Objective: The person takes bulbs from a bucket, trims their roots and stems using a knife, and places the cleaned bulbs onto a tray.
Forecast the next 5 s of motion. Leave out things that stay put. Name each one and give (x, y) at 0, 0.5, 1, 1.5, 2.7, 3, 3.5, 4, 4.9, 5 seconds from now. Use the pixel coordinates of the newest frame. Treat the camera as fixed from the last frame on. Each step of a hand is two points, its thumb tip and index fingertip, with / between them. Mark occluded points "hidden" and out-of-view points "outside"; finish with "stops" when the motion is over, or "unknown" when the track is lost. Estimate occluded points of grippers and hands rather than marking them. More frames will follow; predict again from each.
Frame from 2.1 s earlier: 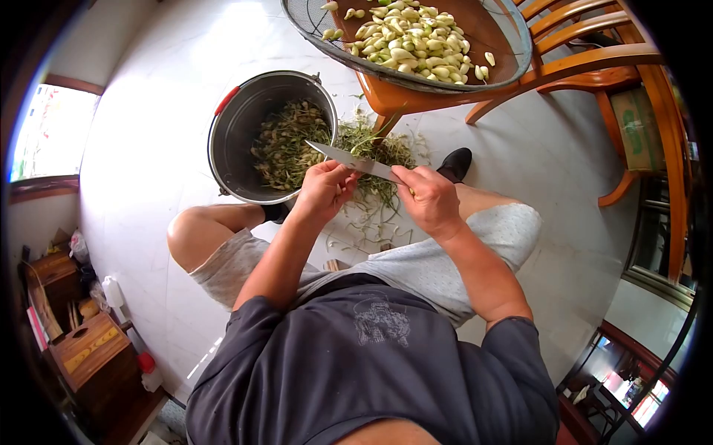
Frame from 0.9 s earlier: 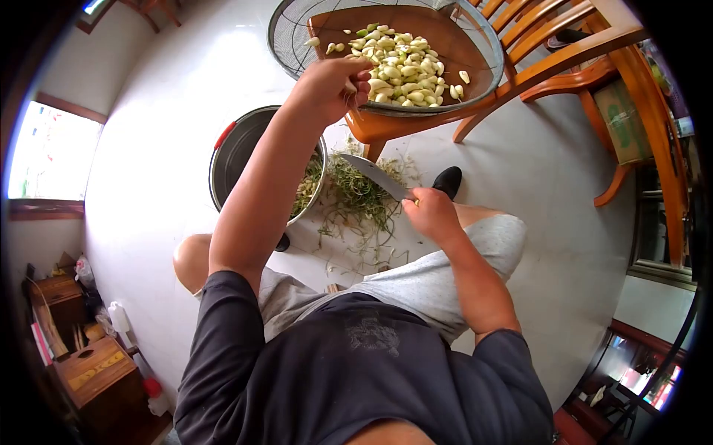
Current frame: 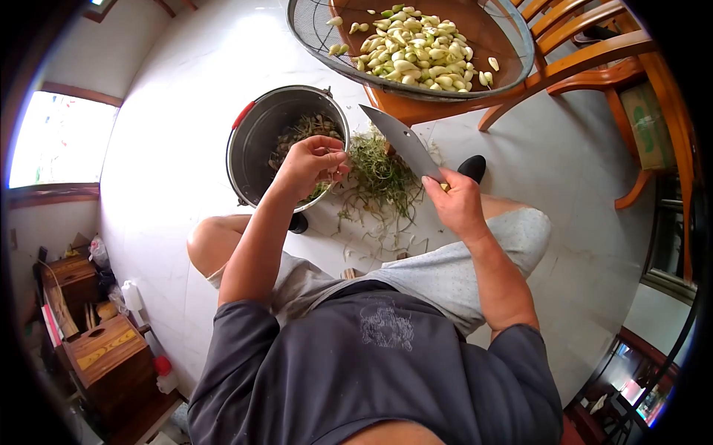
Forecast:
steel kitchen knife: (412, 152) (396, 166) (386, 181) (417, 182) (388, 172) (387, 177) (419, 177) (413, 164) (414, 162) (406, 163)
small pale bulb: (341, 167) (344, 161) (350, 165) (355, 168) (360, 161) (363, 161) (370, 162) (380, 78) hidden hidden
left hand: (341, 155)/(341, 147) (349, 167)/(340, 156) (357, 171)/(359, 173) (357, 170)/(353, 175) (356, 157)/(357, 162) (360, 169)/(362, 162) (362, 165)/(366, 163) (369, 78)/(380, 81) (362, 183)/(352, 189) (318, 145)/(314, 156)
right hand: (428, 179)/(427, 176) (419, 188)/(418, 179) (413, 195)/(411, 186) (433, 195)/(434, 195) (412, 190)/(409, 180) (414, 193)/(411, 178) (431, 191)/(432, 190) (432, 186)/(432, 183) (430, 186)/(433, 183) (422, 186)/(426, 183)

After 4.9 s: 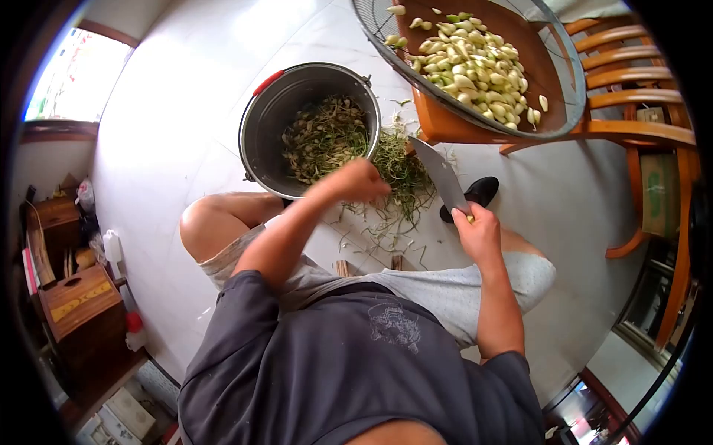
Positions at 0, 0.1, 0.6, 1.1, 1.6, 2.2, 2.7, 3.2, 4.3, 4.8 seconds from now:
steel kitchen knife: (446, 182) (439, 181) (415, 185) (419, 183) (420, 200) (425, 206) (452, 195) (450, 186) (449, 203) (439, 201)
small pale bulb: hidden hidden hidden (306, 108) (406, 175) (407, 180) (406, 179) (388, 165) (402, 171) hidden
left hand: (387, 190)/(375, 193) (349, 137)/(342, 148) (311, 132)/(308, 135) (308, 110)/(309, 108) (399, 178)/(405, 171) (402, 185)/(406, 181) (407, 182)/(408, 176) (390, 164)/(386, 161) (399, 172)/(395, 171) (373, 35)/(362, 47)
right hand: (456, 211)/(459, 208) (450, 210)/(452, 207) (432, 207)/(434, 200) (437, 212)/(436, 204) (445, 221)/(449, 204) (450, 221)/(452, 209) (464, 218)/(463, 213) (460, 215)/(460, 202) (463, 225)/(462, 228) (456, 225)/(459, 225)

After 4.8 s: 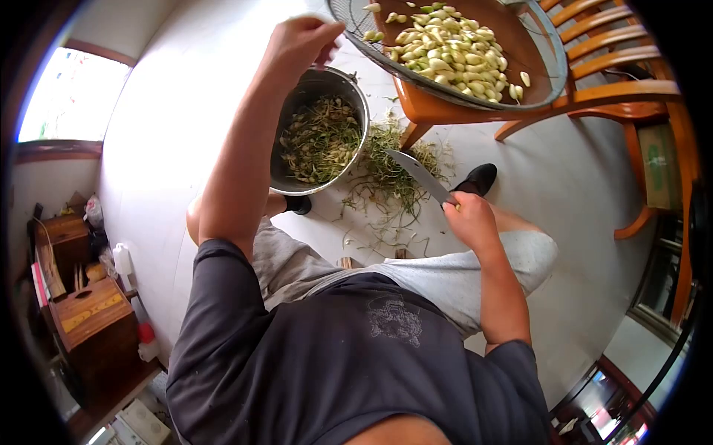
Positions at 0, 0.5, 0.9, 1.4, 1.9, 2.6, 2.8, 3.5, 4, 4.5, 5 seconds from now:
steel kitchen knife: (429, 182) (410, 182) (402, 181) (396, 187) (409, 173) (412, 170) (413, 170) (422, 167) (402, 181) (404, 183) (442, 175)
small pale bulb: hidden hidden hidden hidden (306, 113) (390, 163) (396, 164) (368, 156) (386, 159) (387, 163) (394, 166)
left hand: (342, 29)/(335, 41) (294, 125)/(293, 122) (301, 129)/(298, 125) (297, 133)/(297, 131) (303, 118)/(304, 116) (385, 162)/(386, 163) (389, 162)/(390, 163) (378, 157)/(375, 147) (382, 163)/(381, 156) (380, 162)/(386, 161) (391, 169)/(393, 156)
right hand: (448, 204)/(452, 205) (429, 201)/(436, 203) (418, 198)/(424, 196) (414, 204)/(419, 202) (428, 196)/(428, 189) (434, 193)/(433, 182) (437, 194)/(435, 183) (439, 192)/(440, 184) (430, 198)/(430, 182) (427, 193)/(427, 179) (454, 198)/(454, 193)

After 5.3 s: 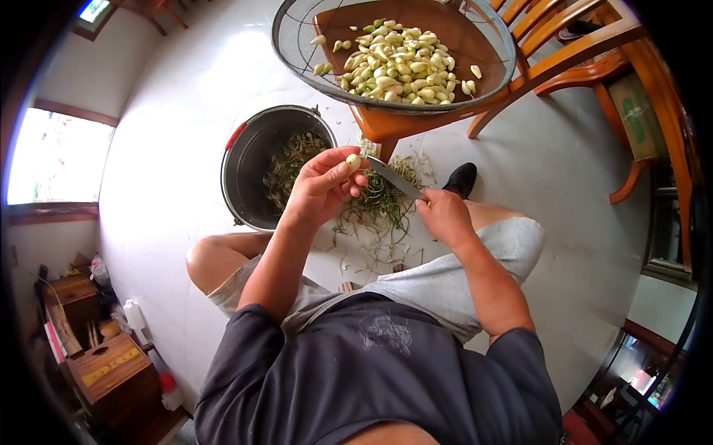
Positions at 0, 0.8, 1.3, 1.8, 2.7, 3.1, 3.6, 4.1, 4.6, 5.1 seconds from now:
steel kitchen knife: (402, 184) (403, 185) (407, 178) (391, 183) (384, 184) (376, 190) (380, 191) (377, 195) (408, 181) (400, 176)
small pale bulb: hidden hidden hidden hidden (274, 157) (333, 170) (340, 174) (348, 178) (355, 182) (337, 174)
left hand: (345, 163)/(355, 149) (368, 46)/(367, 51) (337, 197)/(334, 206) (282, 167)/(278, 167) (274, 160)/(279, 157) (333, 172)/(333, 177) (360, 185)/(367, 187) (358, 190)/(364, 192) (355, 185)/(359, 177) (341, 175)/(337, 169)
right hand: (418, 203)/(419, 197) (423, 203)/(426, 202) (423, 197)/(430, 197) (407, 200)/(411, 195) (405, 204)/(407, 196) (402, 207)/(400, 197) (409, 209)/(405, 195) (407, 212)/(402, 195) (425, 201)/(424, 197) (419, 200)/(416, 191)

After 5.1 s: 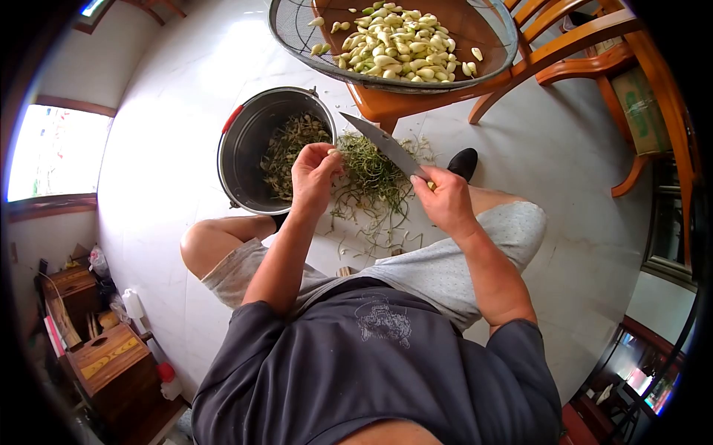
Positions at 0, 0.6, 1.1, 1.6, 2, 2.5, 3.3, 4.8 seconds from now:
steel kitchen knife: (398, 155) (380, 170) (381, 168) (399, 174) (395, 179) (375, 179) (375, 188) (358, 193)
small pale bulb: (333, 152) (346, 158) (350, 157) hidden hidden hidden hidden hidden
left hand: (337, 153)/(333, 148) (351, 156)/(344, 157) (353, 157)/(346, 158) (349, 69)/(345, 79) (272, 122)/(269, 133) (277, 159)/(275, 159) (261, 151)/(260, 147) (267, 162)/(266, 160)
right hand: (418, 179)/(415, 170) (407, 188)/(404, 177) (406, 188)/(404, 178) (420, 190)/(425, 193) (416, 195)/(421, 194) (395, 192)/(405, 192) (399, 200)/(400, 196) (382, 205)/(384, 199)

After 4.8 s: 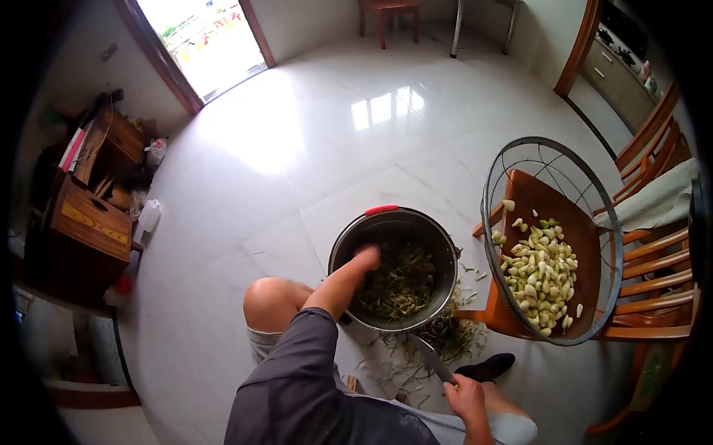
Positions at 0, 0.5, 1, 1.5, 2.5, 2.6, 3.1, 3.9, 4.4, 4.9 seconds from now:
steel kitchen knife: (436, 364) (449, 368) (475, 362) (467, 370) (482, 364) (480, 363) (481, 362) (467, 363) (470, 368) (467, 370)
small pale bulb: hidden (390, 248) (444, 311) (459, 345) (456, 343) (455, 341) (444, 329) (454, 340) (512, 324) hidden
left hand: (374, 263)/(374, 259) (398, 253)/(395, 253) (442, 318)/(446, 309) (454, 358)/(460, 348) (453, 349)/(460, 337) (453, 348)/(461, 332) (447, 331)/(447, 321) (455, 341)/(451, 336) (511, 332)/(507, 322) (414, 244)/(409, 250)
right hand: (446, 385)/(449, 380) (457, 389)/(459, 384) (476, 388)/(480, 379) (474, 392)/(480, 382) (485, 385)/(485, 379) (482, 385)/(483, 379) (479, 385)/(483, 378) (472, 385)/(474, 376) (474, 390)/(474, 389) (472, 391)/(473, 390)

